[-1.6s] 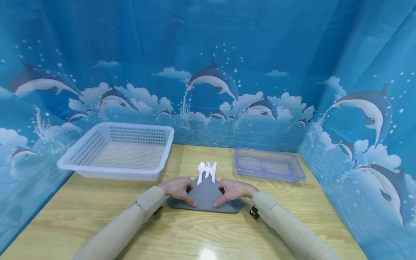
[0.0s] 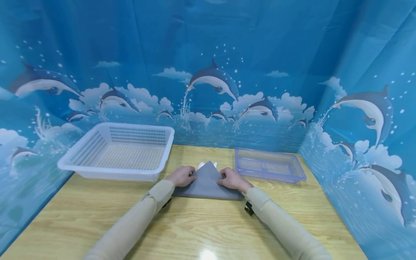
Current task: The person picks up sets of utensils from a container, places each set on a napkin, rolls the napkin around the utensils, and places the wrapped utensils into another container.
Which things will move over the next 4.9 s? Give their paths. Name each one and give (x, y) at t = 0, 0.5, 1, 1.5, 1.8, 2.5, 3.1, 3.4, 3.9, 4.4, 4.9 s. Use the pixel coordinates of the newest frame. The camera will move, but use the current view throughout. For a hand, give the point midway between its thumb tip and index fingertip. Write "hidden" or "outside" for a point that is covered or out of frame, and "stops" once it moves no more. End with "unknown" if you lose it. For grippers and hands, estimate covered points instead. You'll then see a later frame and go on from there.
left hand: (194, 179) (194, 180) (194, 180) (194, 181) (193, 181) (192, 183) (192, 183) (192, 184) (192, 183) (191, 189) (185, 191)
right hand: (220, 181) (219, 180) (218, 183) (218, 182) (218, 183) (217, 184) (208, 181) (204, 182) (203, 185) (202, 185) (200, 189)

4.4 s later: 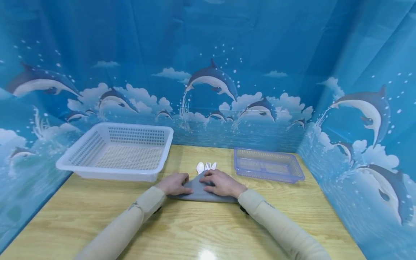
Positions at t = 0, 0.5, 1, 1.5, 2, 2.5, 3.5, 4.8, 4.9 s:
left hand: (190, 189) (184, 191) (181, 191) (183, 186) (184, 186) (186, 188) (192, 190) (188, 191) (188, 190)

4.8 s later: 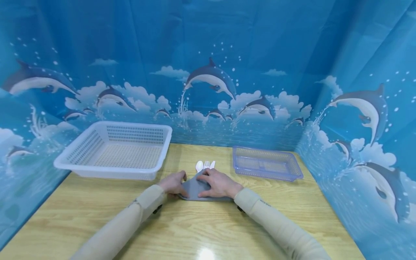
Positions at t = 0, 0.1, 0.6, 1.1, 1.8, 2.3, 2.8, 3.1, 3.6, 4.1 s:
gray cloth napkin: (200, 188) (200, 188) (202, 188) (205, 187) (206, 190) (209, 191) stops
left hand: (187, 189) (187, 188) (194, 182) (202, 185) (197, 190) (202, 193) (196, 192) (199, 190) (207, 190) (202, 195)
right hand: (196, 187) (196, 187) (197, 188) (198, 186) (200, 181) (200, 180) (199, 179) (199, 179) (199, 177) (201, 182)

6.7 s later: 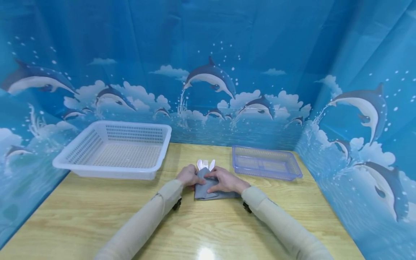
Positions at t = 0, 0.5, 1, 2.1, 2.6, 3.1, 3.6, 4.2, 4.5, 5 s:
right hand: (204, 185) (206, 186) (207, 187) (211, 187) (216, 184) (233, 195) (233, 196) (233, 198) (234, 194) (222, 186)

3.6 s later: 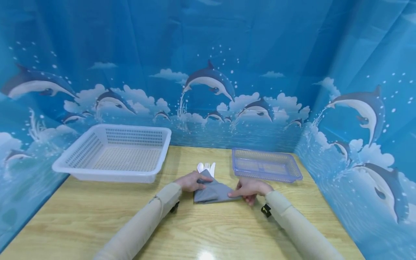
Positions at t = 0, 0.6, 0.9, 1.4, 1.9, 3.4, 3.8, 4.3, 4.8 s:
gray cloth napkin: (211, 190) (210, 190) (210, 190) (209, 189) (206, 190) (207, 188) (207, 188) (206, 189) (203, 188)
right hand: (234, 199) (233, 200) (234, 197) (222, 189) (208, 186) (213, 199) (215, 201) (210, 190) (200, 193)

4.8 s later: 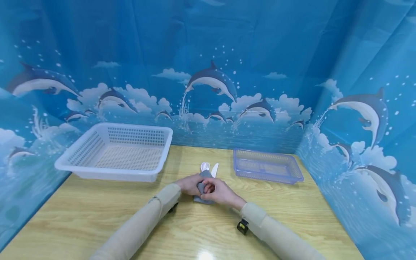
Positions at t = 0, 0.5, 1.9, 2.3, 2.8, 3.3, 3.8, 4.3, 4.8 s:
gray cloth napkin: (204, 188) (203, 186) (203, 185) (205, 184) (206, 183) (205, 179) (206, 175) (210, 169) (210, 167)
white plastic spoon, fork and knife set: (209, 168) (210, 168) (207, 166) (206, 161) (207, 158) (204, 154) (208, 150) (210, 146) (212, 144)
left hand: (207, 192) (203, 179) (198, 182) (200, 182) (202, 182) (201, 179) (202, 181) (201, 178) (201, 176)
right hand: (201, 193) (200, 192) (204, 188) (205, 186) (204, 186) (202, 182) (205, 176) (209, 168) (210, 165)

